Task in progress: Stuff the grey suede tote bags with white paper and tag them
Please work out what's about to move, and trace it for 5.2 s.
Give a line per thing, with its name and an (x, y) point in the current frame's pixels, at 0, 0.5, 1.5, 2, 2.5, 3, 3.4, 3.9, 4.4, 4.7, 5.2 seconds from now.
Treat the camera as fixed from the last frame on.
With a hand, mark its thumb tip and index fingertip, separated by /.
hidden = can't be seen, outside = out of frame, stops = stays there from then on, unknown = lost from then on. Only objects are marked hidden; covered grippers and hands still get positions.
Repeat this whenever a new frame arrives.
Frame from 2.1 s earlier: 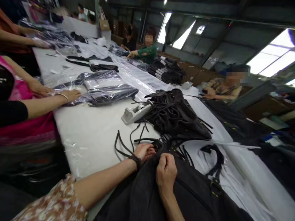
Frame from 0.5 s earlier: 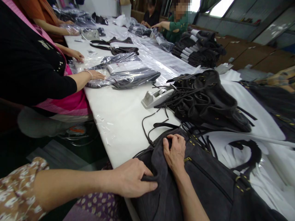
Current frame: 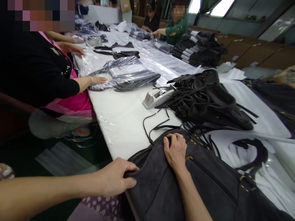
grey suede tote bag: (203, 190) (206, 192) (202, 192) (189, 178) (190, 180) (185, 176) (189, 179) (197, 189) (210, 209) (209, 212) outside
left hand: (138, 183)/(143, 180) (147, 167)/(149, 155) (149, 165)/(155, 168) (136, 164)/(143, 170) (137, 163)/(140, 170) (145, 166)/(136, 171) (146, 181)/(138, 176) (137, 171)/(148, 172) (127, 196)/(147, 168) (136, 187)/(149, 176) (151, 193)/(163, 179)

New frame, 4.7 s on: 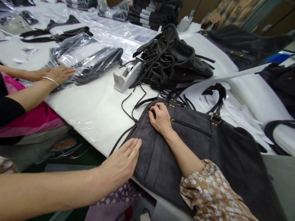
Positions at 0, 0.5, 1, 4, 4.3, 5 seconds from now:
grey suede tote bag: (196, 153) (192, 163) (190, 159) (182, 114) (183, 154) (185, 154)
left hand: (135, 166)/(143, 151) (148, 164)/(155, 148) (170, 115)/(164, 101) (180, 120)/(172, 101) (176, 124)/(169, 109) (167, 123)/(163, 110)
right hand: (152, 112)/(151, 111) (153, 114)/(152, 112) (170, 112)/(166, 110) unknown

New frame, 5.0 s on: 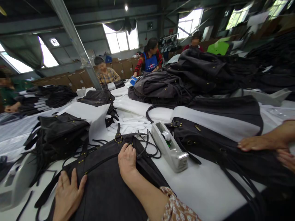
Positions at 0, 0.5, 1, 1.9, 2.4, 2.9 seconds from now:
right hand: (125, 151)/(127, 143) (127, 138)/(131, 142) (131, 134)/(131, 140) (127, 142)/(131, 145) (129, 141)/(132, 144) (130, 139)/(130, 137)

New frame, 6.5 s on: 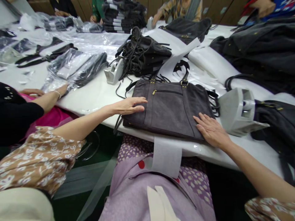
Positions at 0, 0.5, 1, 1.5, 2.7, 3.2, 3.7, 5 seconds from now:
white paper strip: (179, 56) (179, 56) (179, 56) (179, 56) (171, 95) (169, 99) (169, 101) (170, 104)
left hand: (144, 110)/(147, 103) (138, 131)/(143, 121) (182, 146)/(189, 130) (175, 142)/(182, 129) (172, 137)/(179, 125) (172, 140)/(178, 128) (171, 139)/(175, 120) (170, 137)/(174, 115)
right hand: (198, 126)/(194, 117) (197, 127)/(194, 118) (200, 128)/(197, 119) (201, 127)/(198, 118) (178, 110)/(175, 111) (174, 121)/(171, 120) (176, 109)/(174, 111) (177, 96)/(180, 91)

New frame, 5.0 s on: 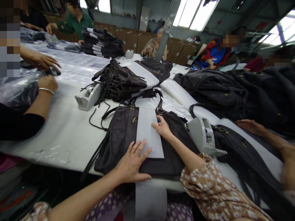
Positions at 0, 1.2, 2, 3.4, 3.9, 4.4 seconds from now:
grey suede tote bag: (147, 141) (157, 151) (154, 158) (152, 155) stops
white paper strip: (148, 130) (151, 130) (150, 140) (150, 139) (150, 140) (149, 138)
left hand: (149, 179)/(152, 150) (151, 181)/(153, 160) (149, 181)/(151, 165) (140, 164)/(142, 165) (143, 174)/(149, 173) (147, 158)/(142, 150)
right hand: (153, 124)/(155, 119) (151, 136)/(153, 127) (173, 196)/(158, 181) (160, 163)/(159, 162) (157, 160)/(159, 164) (156, 154)/(158, 160)

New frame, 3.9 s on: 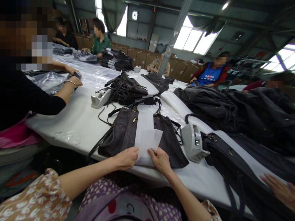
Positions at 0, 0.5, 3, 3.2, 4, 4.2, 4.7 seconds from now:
left hand: (137, 157)/(142, 158) (142, 147)/(139, 141) (154, 166)/(151, 149) stops
right hand: (150, 149)/(152, 155) (149, 146)/(151, 152) (202, 146)/(202, 151) (202, 146)/(203, 151) unknown

